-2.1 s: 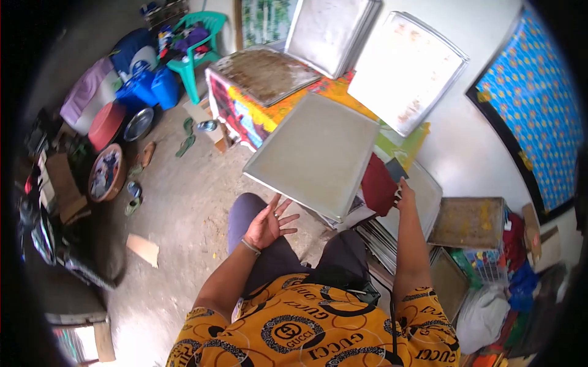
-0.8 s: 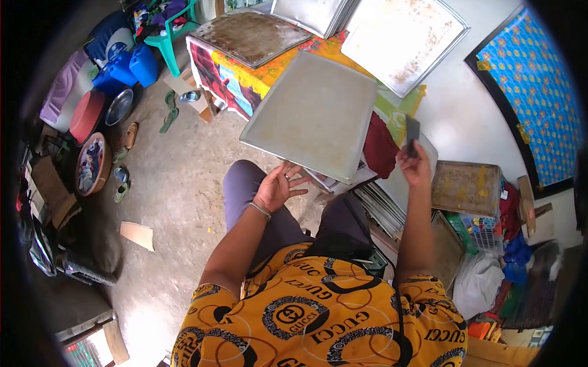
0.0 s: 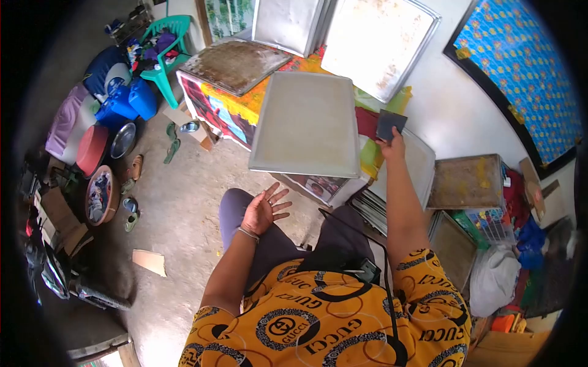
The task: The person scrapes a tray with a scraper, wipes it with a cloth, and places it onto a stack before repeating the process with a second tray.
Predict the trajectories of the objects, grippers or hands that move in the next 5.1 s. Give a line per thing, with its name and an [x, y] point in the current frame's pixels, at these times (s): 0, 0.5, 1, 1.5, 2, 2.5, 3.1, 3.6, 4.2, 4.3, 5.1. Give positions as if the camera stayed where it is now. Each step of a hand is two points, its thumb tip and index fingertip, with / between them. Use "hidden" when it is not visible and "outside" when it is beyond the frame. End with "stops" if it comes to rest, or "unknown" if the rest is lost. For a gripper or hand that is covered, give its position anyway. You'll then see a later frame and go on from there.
dark square scraper: [390, 126] [382, 145] [381, 132] [377, 118] [388, 131] [403, 131] [340, 177] [340, 183] [336, 175] [336, 180] [337, 145]
left hand: [264, 190]/[279, 183] [254, 186]/[272, 185] [253, 184]/[271, 184] [257, 181]/[275, 184] [250, 182]/[268, 183] [250, 181]/[269, 182] [279, 188]/[290, 189] [300, 176]/[311, 172] stops
right hand: [394, 125]/[391, 125] [386, 146]/[385, 145] [385, 133]/[386, 134] [376, 118]/[385, 121] [386, 131]/[393, 139] [400, 137]/[404, 136] [348, 190]/[341, 178] [344, 201]/[336, 185] [341, 195]/[332, 179] [341, 198]/[332, 183] [342, 155]/[333, 143]

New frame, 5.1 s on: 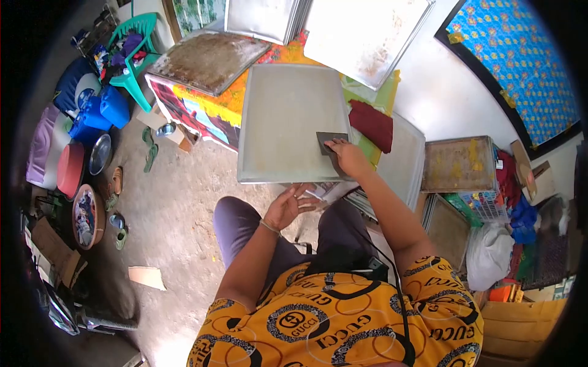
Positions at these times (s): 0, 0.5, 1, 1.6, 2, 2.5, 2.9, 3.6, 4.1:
dark square scraper: [333, 143] [336, 166] [333, 141] [324, 108] [330, 164] [337, 161] [338, 162] [378, 150] [372, 156]
left hand: [293, 187]/[308, 179] [293, 187]/[307, 177] [292, 191]/[305, 178] [294, 191]/[308, 180] [294, 186]/[307, 178] [276, 199]/[282, 198] [276, 193]/[284, 190] [257, 187]/[266, 182] [262, 186]/[272, 179]
right hand: [338, 154]/[327, 142] [346, 178]/[334, 164] [341, 153]/[328, 141] [328, 113]/[318, 107] [338, 179]/[326, 165] [341, 179]/[335, 161] [344, 180]/[335, 163] [387, 150]/[381, 145] [373, 162]/[371, 151]

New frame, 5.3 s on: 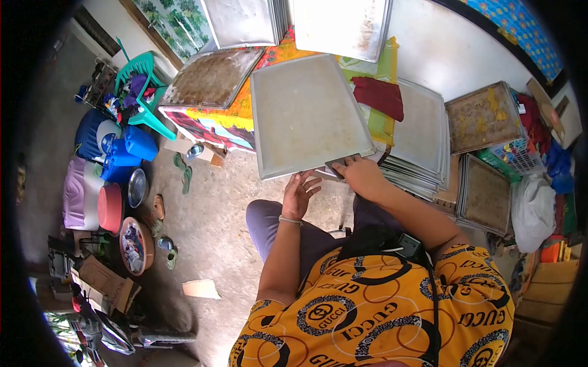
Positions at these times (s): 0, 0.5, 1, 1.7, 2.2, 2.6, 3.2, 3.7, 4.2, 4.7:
dark square scraper: [343, 165] [342, 164] [341, 164] [326, 152] [319, 142] [320, 143] [336, 160] [338, 121] [350, 148] [341, 134]
left hand: [297, 175]/[306, 166] [292, 174]/[301, 167] [289, 174]/[299, 167] [288, 174]/[300, 168] [287, 173]/[298, 168] [287, 171]/[297, 168] [301, 171]/[310, 168] [335, 186]/[333, 177] [330, 164]/[328, 149] [330, 174]/[331, 159]
right hand: [349, 176]/[336, 163] [348, 177]/[336, 164] [341, 170]/[338, 165] [327, 159]/[319, 150] [322, 148]/[313, 141] [324, 149]/[314, 142] [342, 169]/[329, 160] [338, 126]/[330, 120] [351, 161]/[343, 149] [341, 139]/[337, 134]

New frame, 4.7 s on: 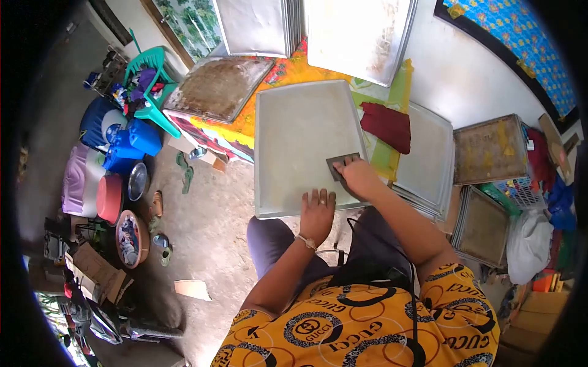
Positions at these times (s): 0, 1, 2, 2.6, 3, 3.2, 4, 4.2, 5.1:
grey metal baking tray: [310, 143] [306, 144] [304, 144] [303, 143] [302, 142] [300, 142] [299, 142] [299, 145] [331, 151]
dark square scraper: [344, 165] [331, 123] [332, 142] [326, 127] [313, 132] [310, 129] [310, 148] [316, 158] [346, 206]
left hand: [327, 207]/[330, 191] [328, 203]/[331, 186] [328, 202]/[331, 185] [328, 201]/[330, 185] [327, 201]/[329, 184] [326, 201]/[329, 185] [327, 201]/[329, 185] [320, 210]/[323, 185] [318, 224]/[322, 219]
right hand: [343, 171]/[339, 165] [338, 126]/[330, 123] [345, 141]/[330, 139] [329, 131]/[326, 129] [316, 136]/[307, 133] [315, 132]/[306, 129] [309, 150]/[307, 149] [325, 162]/[312, 155] [358, 213]/[340, 205]

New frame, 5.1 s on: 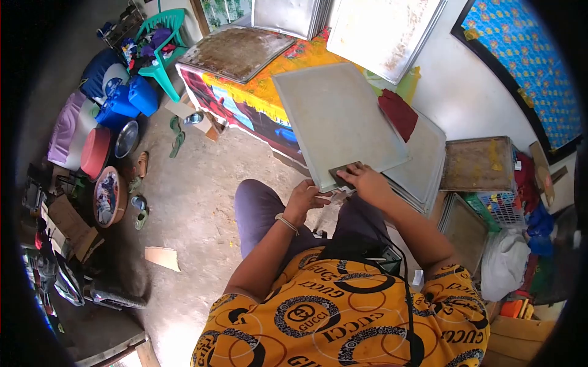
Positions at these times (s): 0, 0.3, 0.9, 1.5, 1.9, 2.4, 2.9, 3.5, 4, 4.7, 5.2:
grey metal baking tray: [340, 121] [335, 120] [329, 118] [329, 121] [335, 124] [332, 122] [326, 116] stops
dark square scraper: [346, 173] [332, 143] [327, 145] [319, 147] [331, 178] [328, 173] [296, 104] [296, 98] [300, 96] [301, 121] [304, 111]
left hand: [317, 186]/[320, 184] [320, 184]/[321, 177] [319, 187]/[322, 178] [316, 198]/[324, 181] [316, 196]/[324, 181] [317, 197]/[324, 183] [313, 192]/[323, 186] [311, 188]/[320, 187] stops
right hand: [357, 182]/[341, 171] [338, 149]/[325, 140] [334, 152]/[320, 143] [322, 155]/[312, 147] [339, 189]/[324, 176] [331, 178]/[320, 166] [297, 106]/[291, 106] [301, 102]/[291, 99] [303, 101]/[297, 98] [307, 126]/[304, 119] [304, 117]/[307, 114]

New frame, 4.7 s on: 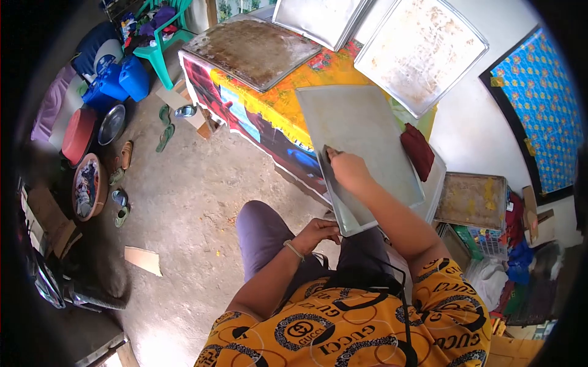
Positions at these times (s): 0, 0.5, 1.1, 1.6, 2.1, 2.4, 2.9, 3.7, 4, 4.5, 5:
grey metal baking tray: [358, 152] [357, 153] [357, 152] [360, 157] [338, 161] [342, 164] [330, 146] [339, 152] [332, 148] [329, 145] [329, 144]
dark square scraper: [330, 153] [335, 143] [327, 149] [393, 161] [411, 204] [423, 216] [420, 218] [377, 198] [374, 193] [370, 180] [361, 126]
left hand: [337, 229]/[343, 231] [338, 231]/[343, 233] [338, 230]/[344, 230] [329, 227]/[332, 229] [316, 224]/[318, 215] [326, 228]/[326, 219] [259, 174]/[252, 165] [330, 212]/[336, 189] [332, 189]/[340, 169] stops
right hand: [337, 162]/[333, 152] [336, 151]/[336, 146] [333, 148]/[333, 145] [401, 170]/[390, 155] [411, 210]/[409, 194] [423, 222]/[422, 207] [420, 225]/[418, 211] [386, 209]/[372, 197] [381, 203]/[369, 191] [376, 188]/[365, 177] [364, 131]/[354, 123]

